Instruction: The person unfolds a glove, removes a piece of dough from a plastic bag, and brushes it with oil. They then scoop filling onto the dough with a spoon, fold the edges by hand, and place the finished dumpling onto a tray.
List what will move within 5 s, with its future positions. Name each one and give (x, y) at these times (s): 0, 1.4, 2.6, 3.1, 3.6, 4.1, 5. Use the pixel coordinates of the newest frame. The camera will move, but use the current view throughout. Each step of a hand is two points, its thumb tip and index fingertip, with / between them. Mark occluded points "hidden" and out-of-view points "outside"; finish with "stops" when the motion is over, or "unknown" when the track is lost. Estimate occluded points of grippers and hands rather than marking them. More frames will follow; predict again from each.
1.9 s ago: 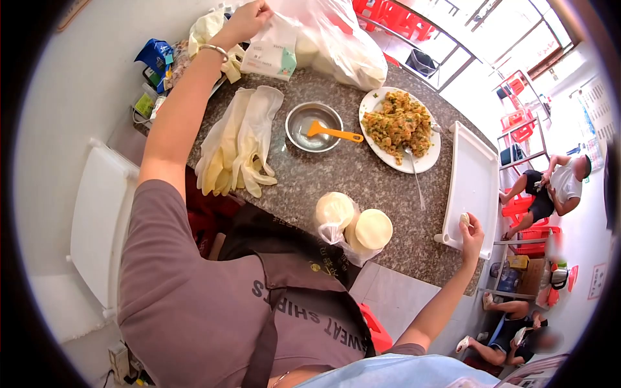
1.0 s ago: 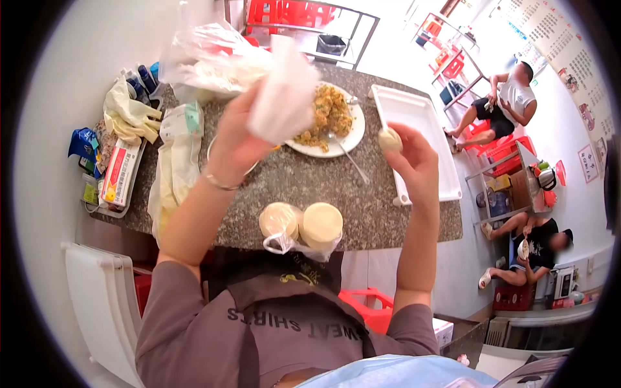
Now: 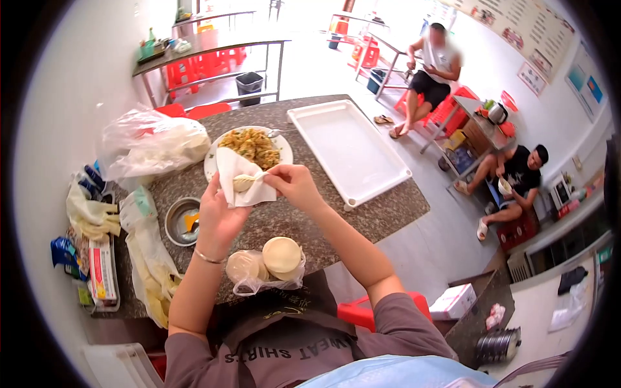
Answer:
white paper tissue: (241, 178) (251, 190) (248, 189) (249, 190) (249, 188) (252, 191) (259, 211)
pleated dumpling: (244, 182) (253, 190) (259, 196) (262, 192) (263, 181) (280, 163) (353, 192)
left hand: (216, 174)/(240, 164) (230, 181)/(248, 174) (234, 185)/(253, 178) (235, 185)/(253, 177) (232, 184)/(251, 177) (231, 183)/(249, 173) (244, 199)/(259, 196)
right hand: (266, 178)/(266, 180) (274, 182)/(271, 179) (268, 200)/(261, 182) (266, 199)/(261, 181) (267, 187)/(263, 173) (292, 160)/(274, 161) (354, 195)/(350, 188)

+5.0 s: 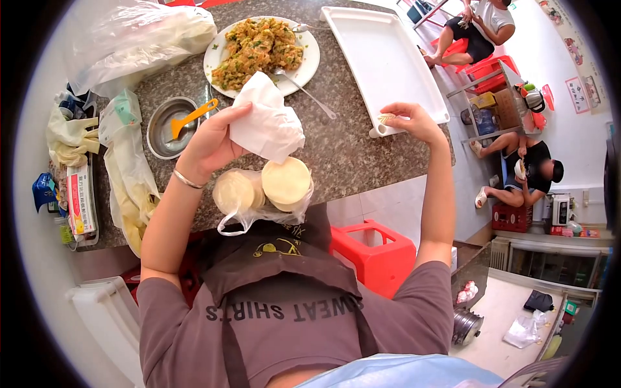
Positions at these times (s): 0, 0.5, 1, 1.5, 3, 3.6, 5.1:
white paper tissue: (266, 121) (371, 85) (381, 116) (377, 101) (382, 94) (414, 145) (412, 149)
pleated dumpling: (387, 119) (426, 101) (446, 123) (428, 99) (380, 120) stops
left hand: (247, 104)/(268, 101) (377, 63)/(374, 71) (377, 117)/(376, 110) (377, 96)/(374, 94) (387, 85)/(381, 82) (289, 149)/(287, 123) (194, 156)/(191, 149)
right hand: (387, 123)/(384, 114) (432, 101)/(427, 90) (455, 126)/(450, 113) (437, 98)/(431, 92) (394, 100)/(393, 83) (422, 147)/(433, 140) (283, 177)/(285, 170)

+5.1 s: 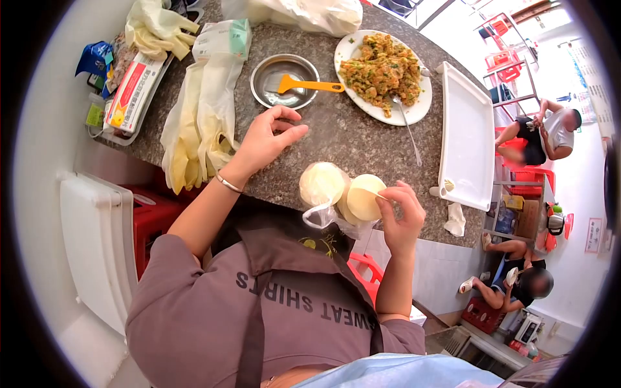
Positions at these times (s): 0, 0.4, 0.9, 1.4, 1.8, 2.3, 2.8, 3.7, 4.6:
round dough wrapper / dumpling: (367, 194) (382, 192) (375, 152) (357, 131) (357, 134) (359, 110) (361, 113) (355, 103) (368, 105)
long metal spoon: (408, 127) (408, 127) (408, 127) (408, 127) (393, 112) (377, 125) (378, 125) (399, 119) (410, 100)
left hand: (303, 130)/(298, 121) (309, 100)/(304, 92) (374, 156)/(377, 141) (350, 116)/(363, 121) (350, 119)/(363, 125) (342, 90)/(363, 96) (344, 92)/(365, 99) (355, 102)/(363, 95) (357, 115)/(365, 102)
right hand: (378, 197)/(384, 193) (397, 190)/(400, 186) (388, 159)/(389, 150) (410, 145)/(416, 131) (404, 137)/(402, 125) (389, 151)/(388, 139) (388, 154)/(386, 142) (406, 142)/(406, 130) (378, 112)/(376, 106)

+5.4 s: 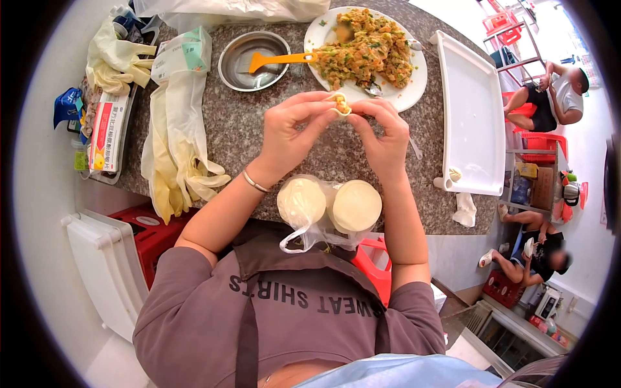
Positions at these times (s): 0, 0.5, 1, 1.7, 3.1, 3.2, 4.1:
left hand: (331, 117)/(334, 105) (334, 126)/(342, 116) (335, 121)/(339, 110) (332, 123)/(334, 115) (334, 120)/(330, 103) (331, 120)/(330, 107) (333, 119)/(333, 107)

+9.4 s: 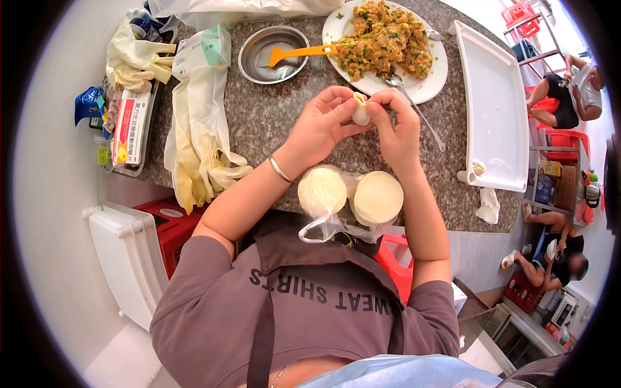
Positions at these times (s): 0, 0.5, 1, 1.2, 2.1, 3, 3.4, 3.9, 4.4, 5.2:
white paper tissue: (488, 206) (488, 206) (488, 206) (488, 206) (488, 206) (488, 206) (488, 206) (488, 206) (488, 206) (461, 169)
round dough wrapper / dumpling: (361, 111) (357, 112) (357, 117) (354, 115) (358, 121) (357, 117) (357, 115) (480, 134) (481, 155) (492, 163)
left hand: (348, 102)/(354, 95) (350, 104)/(355, 98) (352, 105)/(359, 102) (350, 104)/(354, 99) (347, 101)/(363, 106) (347, 100)/(353, 103) (343, 99)/(347, 93) (360, 116)/(369, 103) (360, 114)/(367, 102) (357, 110)/(379, 109)
right hand: (369, 106)/(371, 106) (364, 107)/(368, 106) (364, 105)/(370, 105) (361, 106)/(366, 105) (369, 111)/(366, 103) (372, 108)/(373, 104) (358, 132)/(367, 83) (473, 139)/(482, 122) (480, 159)/(479, 145) (461, 188)/(463, 173)

